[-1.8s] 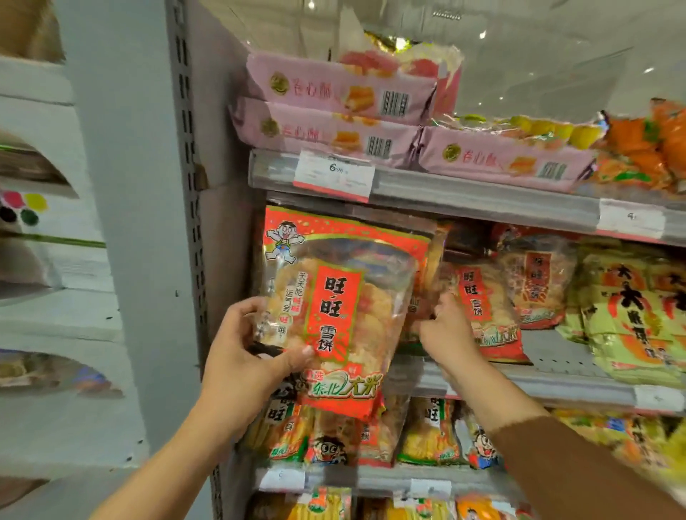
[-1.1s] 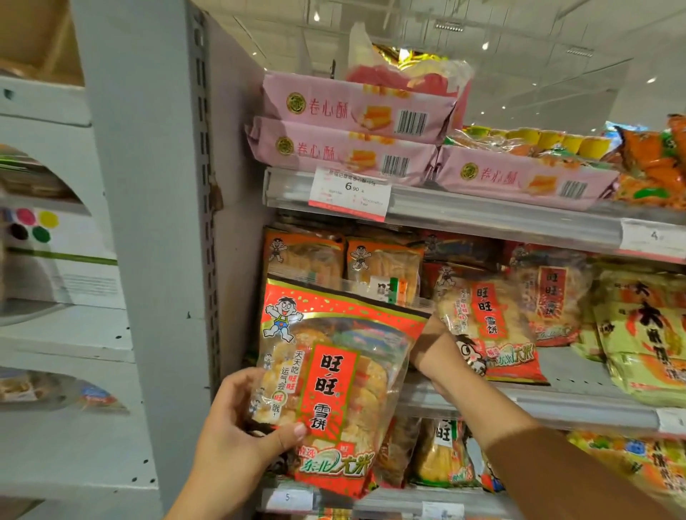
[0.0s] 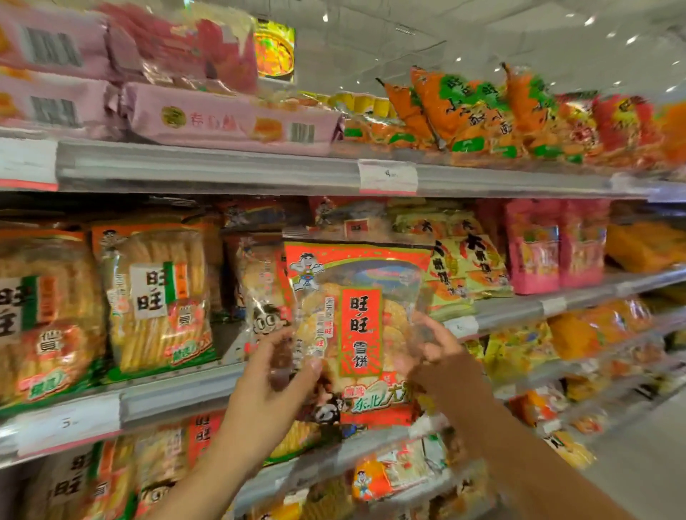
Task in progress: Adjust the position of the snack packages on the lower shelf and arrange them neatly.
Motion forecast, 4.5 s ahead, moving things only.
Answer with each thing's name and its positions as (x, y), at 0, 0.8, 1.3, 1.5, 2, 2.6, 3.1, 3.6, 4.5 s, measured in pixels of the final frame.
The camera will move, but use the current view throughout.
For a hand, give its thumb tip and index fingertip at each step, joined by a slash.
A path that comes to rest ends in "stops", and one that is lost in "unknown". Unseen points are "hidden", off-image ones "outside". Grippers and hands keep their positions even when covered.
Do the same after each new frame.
red and clear snow cracker bag: (357, 327) (370, 265) stops
red and clear snow cracker bag: (177, 456) (177, 456) (177, 456) (177, 456) (177, 456) (177, 456) (177, 456) (199, 451) (215, 438)
small clear senbei cracker bag: (298, 437) (298, 437) (298, 437) (298, 437) (298, 437) (298, 437) (298, 437) (293, 418) (299, 416)
left hand: (319, 366)/(303, 335) (311, 322)/(304, 290) (311, 321)/(302, 295) (310, 321)/(300, 295) (337, 366)/(329, 332) (319, 416)/(323, 363) outside/(169, 483) (191, 497)/(148, 476) (192, 455)/(169, 449)
right hand: (394, 361)/(407, 310) (398, 270)/(398, 250) (398, 273)/(408, 254) (392, 275)/(402, 253) (409, 342)/(403, 310) (409, 366)/(411, 324) (310, 492)/(302, 441) (303, 452)/(321, 416) (297, 426)/(312, 405)

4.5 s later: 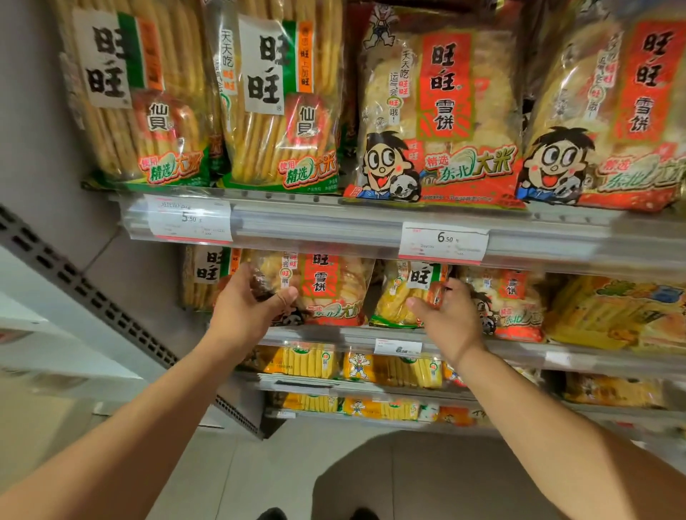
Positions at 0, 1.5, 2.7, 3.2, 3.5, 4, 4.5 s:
red and clear snow cracker bag: (316, 284) (207, 381) (410, 293) (399, 297) (392, 292) stops
small clear senbei cracker bag: (411, 292) (308, 282) (275, 284) stops
left hand: (295, 290)/(276, 276) (182, 415)/(173, 383) (385, 341)/(359, 293) (382, 358)/(362, 302) (369, 356)/(354, 301) (450, 351)/(465, 314) (609, 338)/(647, 288)
right hand: (406, 301)/(429, 286) (303, 324)/(324, 297) (442, 286)/(444, 283) (427, 318)/(442, 283) (423, 321)/(443, 278) (550, 335)/(561, 297) outside

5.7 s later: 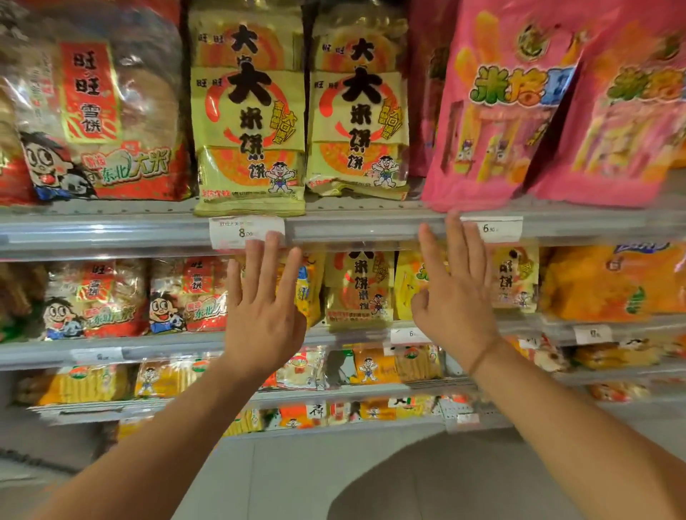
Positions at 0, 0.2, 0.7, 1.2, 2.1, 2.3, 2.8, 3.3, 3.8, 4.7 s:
yellow rice roll snack bag: (303, 287) (303, 287) (277, 288) (283, 288) (365, 362) (445, 352) (617, 338) (603, 327) (602, 331) (642, 359)
pale green rice cracker bag: (512, 277) (512, 277) (512, 277) (512, 277) (512, 277) (512, 277) (511, 275) (512, 272) (516, 270) (554, 326)
left hand: (291, 303)/(290, 248) (302, 318)/(273, 277) (280, 294)/(239, 270) (277, 285)/(259, 283) (353, 384)/(340, 362) (420, 359)/(406, 343) (518, 311)/(487, 289) (508, 291)/(471, 288) (510, 281)/(491, 279) (541, 370)/(524, 350)
right hand: (428, 291)/(428, 222) (432, 284)/(433, 221) (421, 290)/(427, 222) (426, 288)/(428, 223) (378, 397)/(386, 373) (467, 390)/(467, 367) (654, 371)/(649, 351) (640, 358)/(632, 334) (642, 362)/(633, 338) (675, 399)/(675, 368)

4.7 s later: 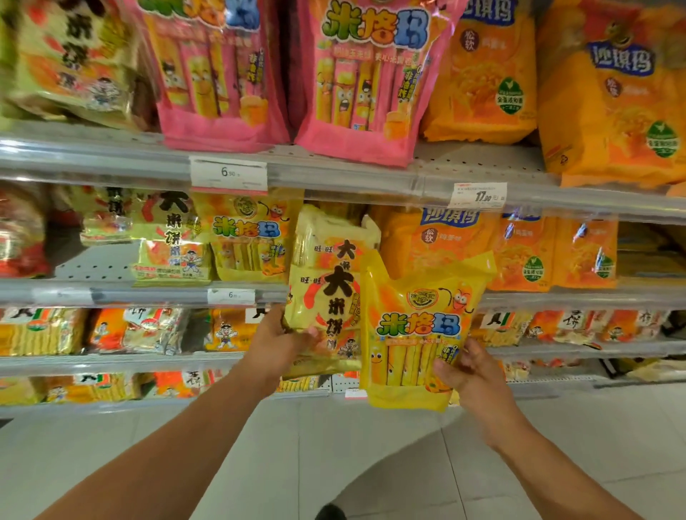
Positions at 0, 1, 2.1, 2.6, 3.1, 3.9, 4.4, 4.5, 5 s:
yellow rice roll snack bag: (420, 330) (338, 241) (342, 241) (330, 247) stops
pale green rice cracker bag: (330, 292) (225, 318) (212, 322) (47, 345) (97, 266) (112, 247) (91, 246) stops
left hand: (319, 336)/(308, 315) (228, 364)/(202, 343) (201, 368)/(188, 347) (2, 413)/(26, 376) outside outside outside outside outside
right hand: (432, 368)/(437, 338) (351, 244)/(359, 237) (338, 283)/(349, 270) (29, 383)/(135, 323) (99, 260)/(157, 243) (111, 254)/(151, 232) (84, 275)/(116, 238) (69, 291)/(86, 251) (59, 331)/(77, 275)

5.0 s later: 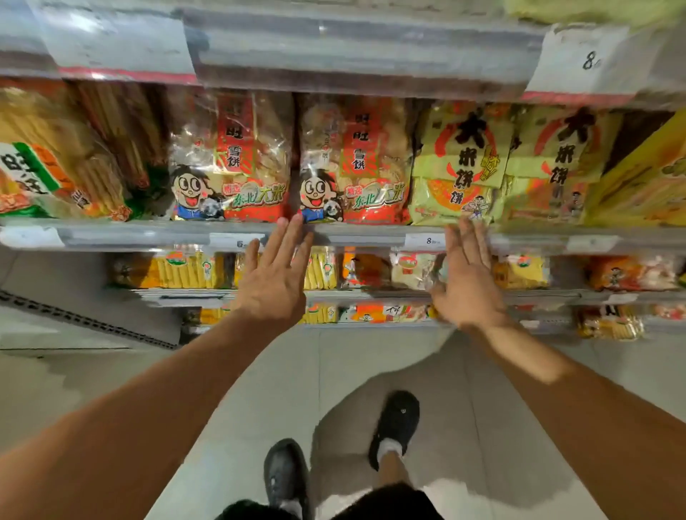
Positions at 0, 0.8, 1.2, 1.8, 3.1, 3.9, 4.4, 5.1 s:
large red-orange snow cracker bag: (388, 270) (388, 270) (392, 255) (401, 264) outside outside outside outside
left hand: (292, 282)/(307, 225) (359, 326)/(362, 302) (367, 278)/(357, 270) (373, 278)/(365, 264) outside outside outside outside
right hand: (436, 282)/(453, 222) (420, 313)/(426, 288) (406, 276)/(431, 271) (424, 270)/(442, 263) outside outside outside outside

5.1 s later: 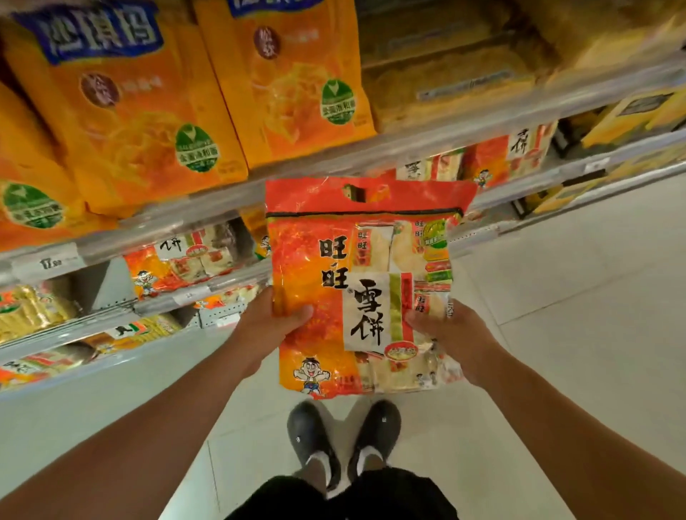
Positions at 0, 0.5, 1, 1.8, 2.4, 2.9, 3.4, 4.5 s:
large red-orange snow cracker bag: (364, 287) (359, 287) (363, 284) (347, 339) (296, 251) (279, 216) (282, 205) (278, 228)
large orange senbei cracker bag: (255, 227) (297, 208) (300, 212) (262, 321) (232, 347) (266, 369) (294, 345) (254, 368)
left hand: (313, 301)/(299, 288) (281, 233)/(257, 216) (271, 218)/(254, 211) (237, 346)/(226, 332) (214, 373)/(202, 368) (260, 397)/(245, 394) (282, 373)/(270, 369) (232, 408)/(226, 395)
right hand: (402, 313)/(407, 301) (398, 317)/(396, 306) (406, 316)/(403, 304) (408, 353)/(401, 331) (346, 235)/(343, 231) (312, 205)/(321, 202) (315, 199)/(322, 190) (286, 344)/(285, 324)

